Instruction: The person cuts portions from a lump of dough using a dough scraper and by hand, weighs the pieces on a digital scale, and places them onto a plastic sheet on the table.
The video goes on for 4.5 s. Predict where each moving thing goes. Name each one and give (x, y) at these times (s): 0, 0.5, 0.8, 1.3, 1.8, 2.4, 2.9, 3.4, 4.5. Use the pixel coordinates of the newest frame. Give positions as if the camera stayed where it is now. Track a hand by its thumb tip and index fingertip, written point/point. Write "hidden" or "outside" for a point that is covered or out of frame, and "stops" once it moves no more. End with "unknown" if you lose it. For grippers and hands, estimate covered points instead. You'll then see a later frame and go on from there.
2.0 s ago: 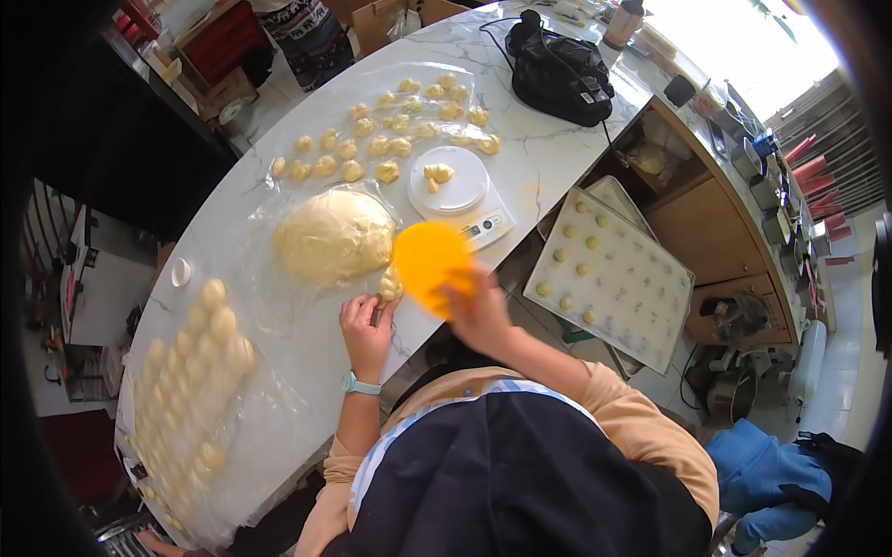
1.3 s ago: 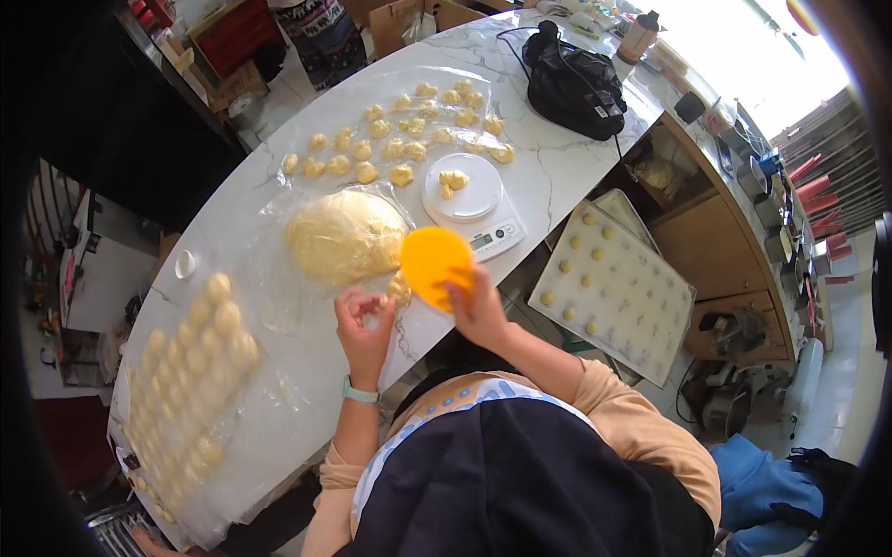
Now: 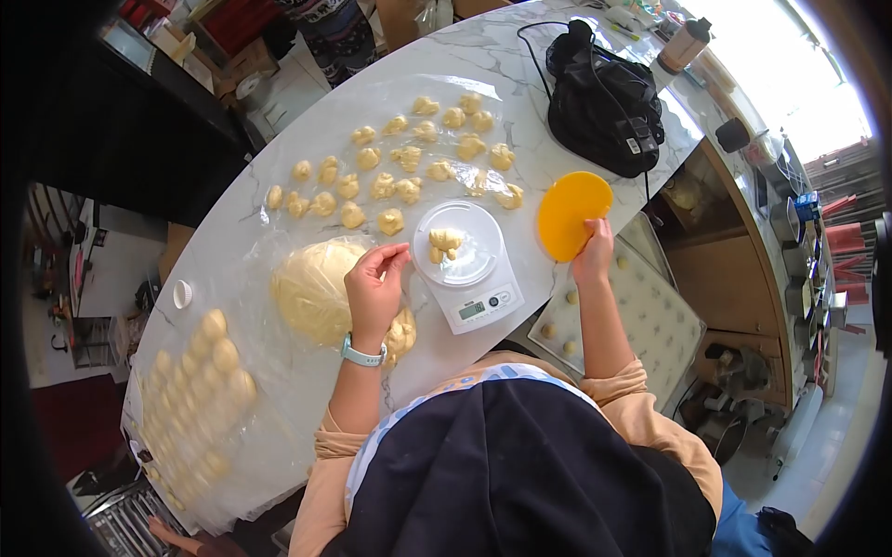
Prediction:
orange dough scraper: (573, 216) (581, 181) (523, 114) (463, 260) (524, 124) (348, 340) (428, 313) (573, 264) (452, 316)
strip of dough: (400, 334) (400, 334) (400, 334) (400, 334) (400, 334) (389, 358) (400, 337) stops
small dough piece: (445, 242) (452, 242) (420, 194) (362, 95) (392, 111) stops
small dough piece: hidden hidden hidden hidden hidden hidden (366, 350) (440, 249) (440, 249)
clear plastic sheet: (393, 160) (393, 160) (396, 155) (374, 194) (385, 167) stops
left hand: (404, 255)/(404, 246) (458, 258)/(451, 231) (437, 205)/(436, 190) (363, 96)/(360, 89) (282, 74)/(281, 55) (391, 370)/(372, 358) (346, 350)/(351, 343) (380, 341)/(369, 331) (383, 365)/(378, 366)
right hand: (589, 219)/(588, 206) (577, 164)/(558, 162) (515, 102)/(501, 106) (426, 220)/(421, 227) (544, 95)/(539, 82) (362, 348)/(359, 329) (435, 315)/(440, 296) (595, 259)/(609, 244) (456, 328)/(464, 303)

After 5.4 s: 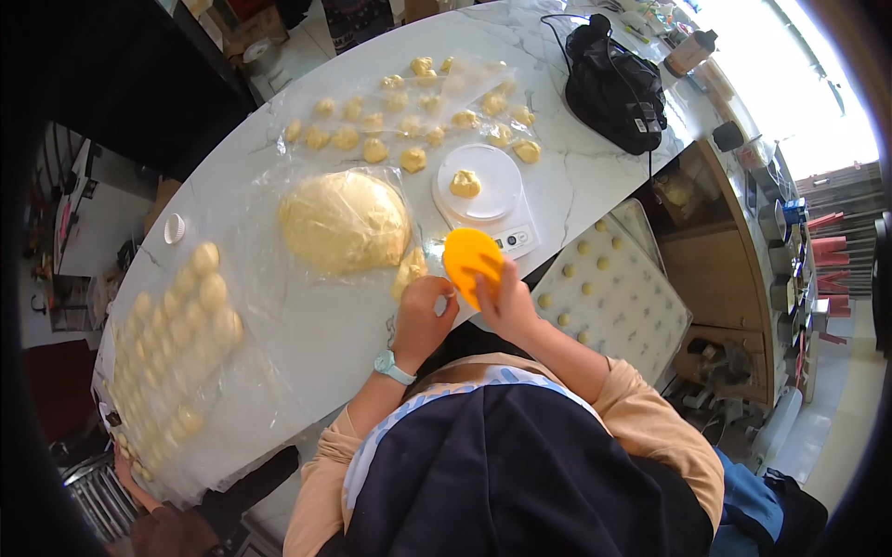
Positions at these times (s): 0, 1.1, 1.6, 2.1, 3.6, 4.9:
orange dough scraper: (474, 266) (620, 181) (584, 128) (486, 93) (503, 242) (578, 191)
strip of dough: (410, 272) (410, 272) (410, 272) (410, 272) (416, 266) (428, 270)
small dough piece: (466, 184) (466, 184) (466, 178) (378, 46) (393, 66) (393, 66)
small dough piece: hidden hidden hidden hidden (408, 284) (478, 162)
left hand: (456, 292)/(451, 285) (445, 280)/(440, 267) (463, 172)/(480, 161) (375, 44)/(380, 33) (428, 281)/(410, 268) (425, 294)/(415, 280)
right hand: (480, 278)/(492, 252) (627, 185)/(647, 176) (605, 119)/(596, 111) (498, 77)/(482, 78) (501, 253)/(517, 230) (576, 198)/(598, 184)

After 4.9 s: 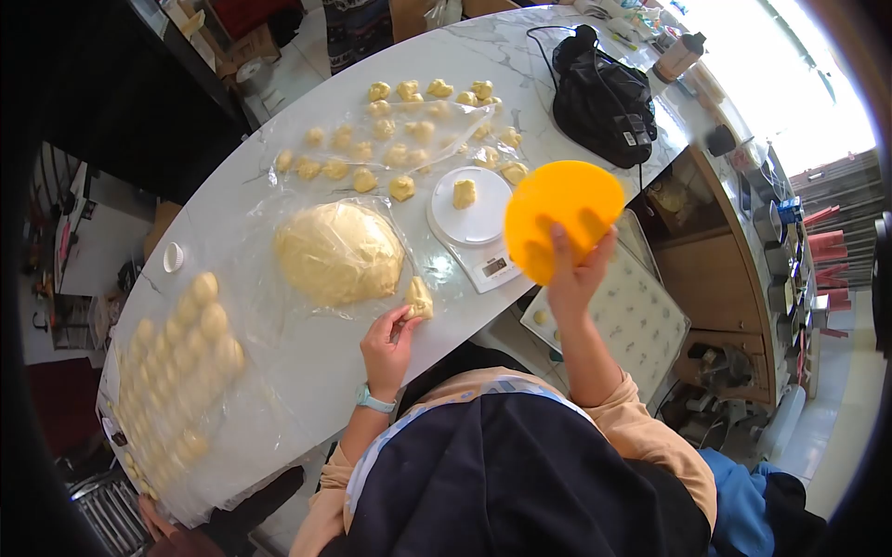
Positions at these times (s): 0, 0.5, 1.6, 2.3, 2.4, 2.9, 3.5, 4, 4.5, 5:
orange dough scraper: (562, 220) (486, 196) (526, 179) (404, 293) (456, 247) (589, 200) (610, 189) (598, 180) (422, 249) (437, 269)
strip of dough: (420, 298) (398, 302) (405, 294) (404, 294) (403, 294) (403, 294) (403, 294) (403, 294) (400, 296) hidden
small dough piece: (464, 194) (464, 194) (464, 194) (464, 194) (464, 194) (468, 189) (355, 87) (352, 110) stops
left hand: (417, 322)/(408, 309) (371, 300)/(360, 285) (420, 315)/(401, 318) (394, 326)/(385, 321) (402, 315)/(393, 310) (479, 210)/(468, 196) (348, 84)/(347, 74) (344, 103)/(340, 97) (404, 302)/(387, 294) (415, 318)/(402, 315)
right hand: (560, 227)/(582, 211) (488, 200)/(506, 175) (525, 189)/(542, 168) (430, 307)/(417, 284) (466, 264)/(475, 239) (592, 203)/(609, 193) (615, 192)/(629, 186) (604, 183)/(618, 175) (438, 263)/(431, 233) (442, 288)/(441, 263)

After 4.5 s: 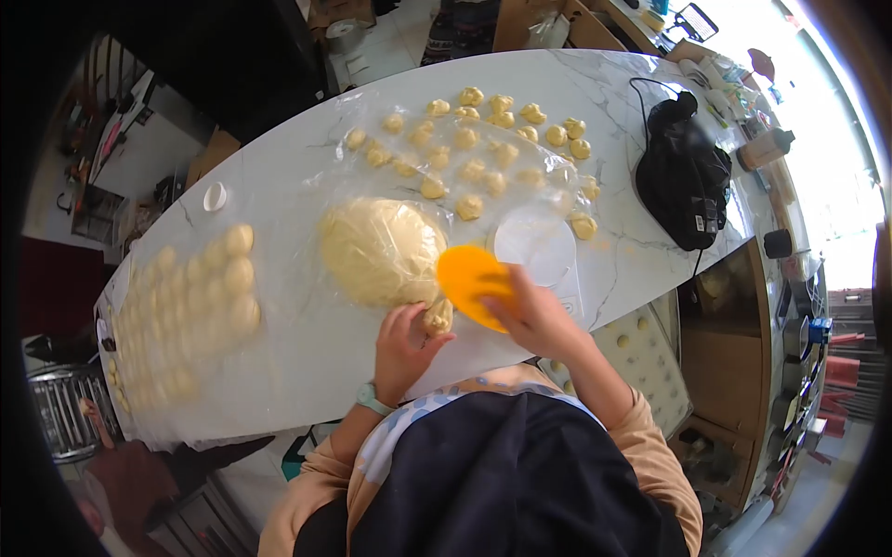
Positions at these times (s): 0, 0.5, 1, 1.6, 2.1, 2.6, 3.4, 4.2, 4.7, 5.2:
orange dough scraper: (477, 285) (483, 305) (644, 310) (657, 271) (602, 271) (483, 328) (658, 298) (662, 280) (677, 264) (671, 263)
strip of dough: (438, 317) hidden hidden (449, 332) (481, 332) (456, 348) (477, 337) (484, 329) stops
small dough piece: hidden (434, 350) (542, 244) (535, 242) (535, 242) (535, 242) (535, 242) (542, 248) (442, 80) (441, 86)
left hand: (440, 326)/(426, 314) (446, 346)/(435, 339) (549, 267)/(558, 234) (461, 345)/(441, 327) (474, 347)/(469, 335) (466, 347)/(462, 341) (478, 344)/(481, 327) (549, 261)/(556, 247) (443, 76)/(442, 71) (491, 319)/(496, 302)
right hand: (489, 305)/(491, 271) (482, 324)/(489, 301) (637, 321)/(659, 315) (651, 280)/(670, 276) (588, 287)/(606, 268) (492, 350)/(495, 331) (657, 304)/(672, 298) (659, 290)/(676, 282) (680, 269)/(693, 267) (674, 270)/(689, 266)

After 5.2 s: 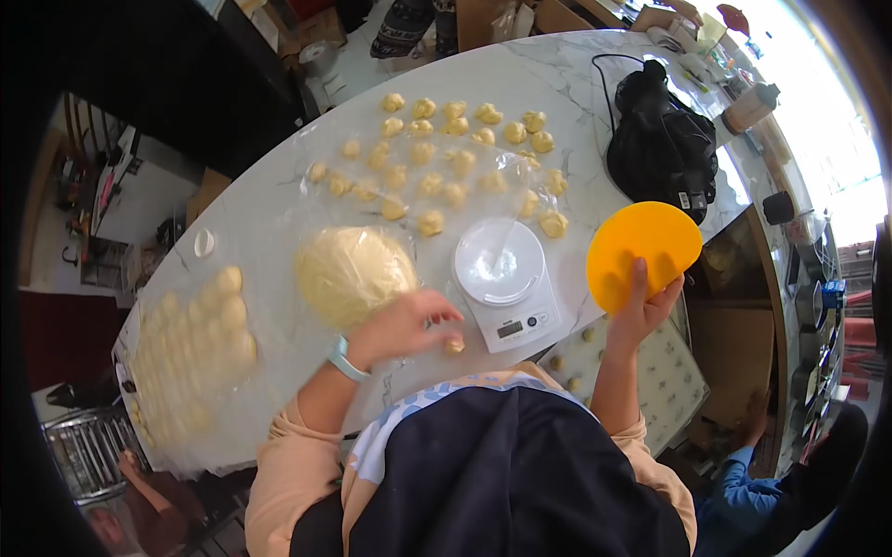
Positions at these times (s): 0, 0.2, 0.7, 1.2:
orange dough scraper: (641, 255) (635, 261) (641, 282) (567, 247)
strip of dough: (454, 344) (469, 336) (496, 275) (496, 275)
clear plastic wrap: (354, 277) (354, 277) (352, 293) (335, 292)
left hand: (452, 336)/(457, 318) (462, 346)/(472, 330) (421, 357)/(397, 354) (355, 325)/(379, 329)
right hand: (645, 262)/(664, 255) (638, 269)/(659, 259) (645, 291)/(664, 279) (560, 264)/(581, 235)

